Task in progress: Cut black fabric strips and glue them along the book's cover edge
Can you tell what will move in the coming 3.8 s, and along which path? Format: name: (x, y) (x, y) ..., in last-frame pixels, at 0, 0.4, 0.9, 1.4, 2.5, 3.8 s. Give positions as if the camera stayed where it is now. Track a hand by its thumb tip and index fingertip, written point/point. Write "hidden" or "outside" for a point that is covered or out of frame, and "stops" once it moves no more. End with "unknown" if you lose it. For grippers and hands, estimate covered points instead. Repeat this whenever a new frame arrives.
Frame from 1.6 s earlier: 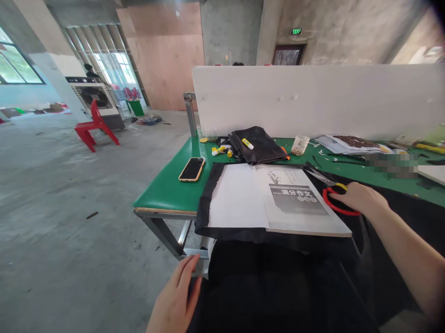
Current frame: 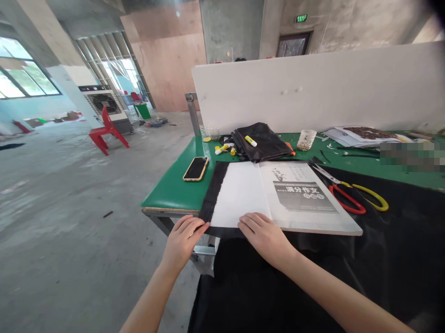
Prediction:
left hand: (200, 229)/(211, 226) (196, 231)/(209, 227) (200, 223)/(211, 220) (201, 228)/(208, 226) (211, 219)/(214, 221) (198, 228)/(194, 217)
right hand: (248, 228)/(239, 226) (250, 228)/(246, 230) (250, 220)/(250, 225) (255, 215)/(252, 203) (258, 226)/(245, 215) (222, 231)/(216, 230)

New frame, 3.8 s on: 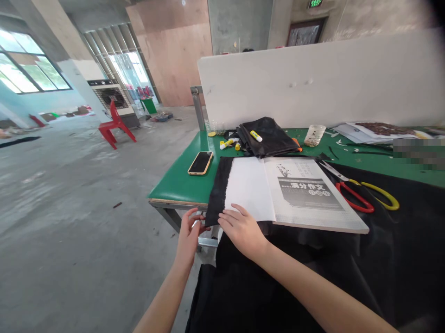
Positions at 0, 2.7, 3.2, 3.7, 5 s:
yellow and white glue stick: (227, 143) (227, 143) (222, 144) (215, 139) (219, 185)
black fabric book edging: (213, 219) (221, 211) (219, 209) (217, 208) hidden
left hand: (202, 219)/(199, 209) (220, 204)/(216, 221) unknown
right hand: (226, 223)/(219, 222) (246, 130)/(244, 130) (224, 141)/(224, 144) (218, 142)/(218, 139) (217, 184)/(216, 182)

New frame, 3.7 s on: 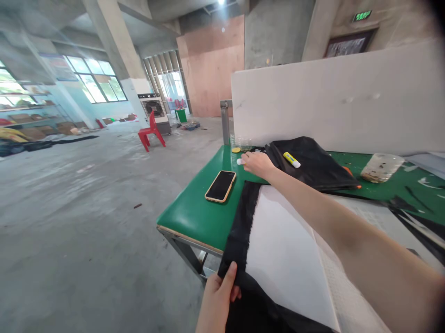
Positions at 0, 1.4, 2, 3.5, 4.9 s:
yellow and white glue stick: (241, 161) (245, 242) (240, 261) (242, 270) (237, 288)
black fabric book edging: (238, 275) hidden (242, 297) (243, 301) (247, 311)
right hand: (245, 166)/(245, 161) (244, 245)/(240, 235) (230, 268)/(233, 261) (233, 287)/(233, 276) (231, 306)/(232, 289)

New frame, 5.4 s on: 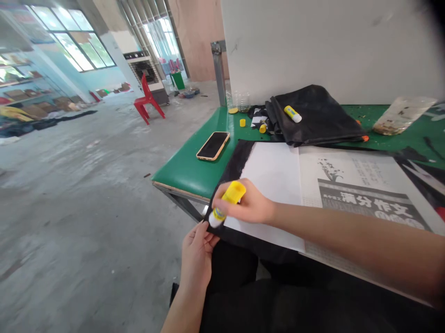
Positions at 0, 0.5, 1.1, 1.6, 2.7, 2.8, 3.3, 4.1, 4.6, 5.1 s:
yellow and white glue stick: (227, 203) (218, 196) (215, 208) (215, 216) (211, 218) (210, 209) (220, 211) (223, 212) (221, 198) (216, 222)
left hand: (212, 220)/(213, 222) (217, 221)/(220, 220) (218, 231)/(218, 224) (217, 230)/(216, 223) (219, 230)/(218, 226) stops
right hand: (214, 208)/(218, 212) (207, 198)/(215, 205) (204, 225)/(202, 213) (208, 227)/(205, 225) (207, 234)/(194, 220) (206, 224)/(193, 207) (217, 222)/(207, 218) (220, 222)/(210, 218) (215, 206)/(206, 207) (214, 235)/(200, 226)

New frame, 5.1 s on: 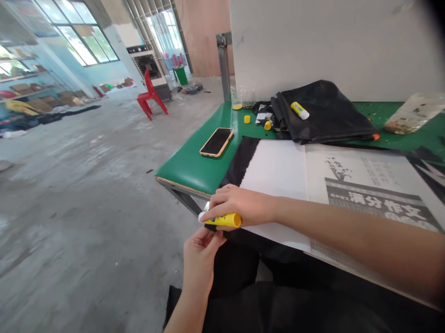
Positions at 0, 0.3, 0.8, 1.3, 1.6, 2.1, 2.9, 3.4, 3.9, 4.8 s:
yellow and white glue stick: (220, 219) (226, 199) (222, 218) (228, 215) (221, 213) (226, 218) (227, 218) (229, 213) (228, 198) (236, 144)
black fabric book edging: (229, 235) (225, 225) (230, 236) (233, 236) (230, 233) (233, 237) (235, 237) (233, 236) (225, 224) (223, 227)
right hand: (219, 232)/(204, 222) (220, 210)/(209, 207) (219, 233)/(205, 223) (224, 227)/(213, 224) (218, 226)/(204, 216) (220, 233)/(212, 226) (222, 231)/(211, 225) (223, 223)/(215, 223) (221, 210)/(210, 208) (236, 150)/(242, 143)

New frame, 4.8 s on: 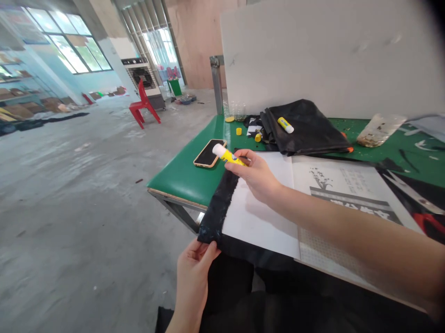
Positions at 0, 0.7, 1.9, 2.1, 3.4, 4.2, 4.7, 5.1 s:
yellow and white glue stick: (228, 156) (338, 196) (364, 215) stops
black fabric book edging: (217, 237) (215, 240) (216, 243) (214, 243) (213, 228) (208, 239) (207, 238) (208, 235)
left hand: (218, 239)/(216, 233) (198, 243)/(197, 224) (188, 234)/(206, 230) (192, 235)/(206, 233) (195, 224)/(196, 221) (202, 247)/(195, 221) (193, 238)/(202, 235) (195, 237)/(203, 229)
right hand: (229, 162)/(234, 155) (331, 201)/(342, 195) (329, 284)/(347, 237) (223, 297)/(222, 236) (229, 234)/(223, 230) (217, 249)/(213, 241) (219, 249)/(215, 252) (220, 243)/(215, 245)

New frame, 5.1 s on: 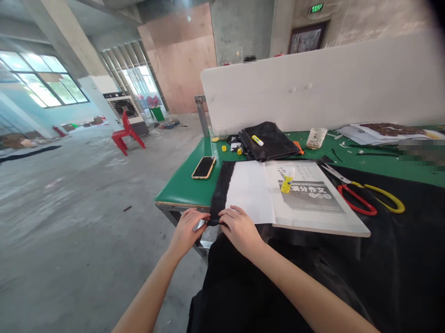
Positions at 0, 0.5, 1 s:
left hand: (206, 223)/(211, 216) (209, 216)/(204, 207) (216, 217)/(220, 215)

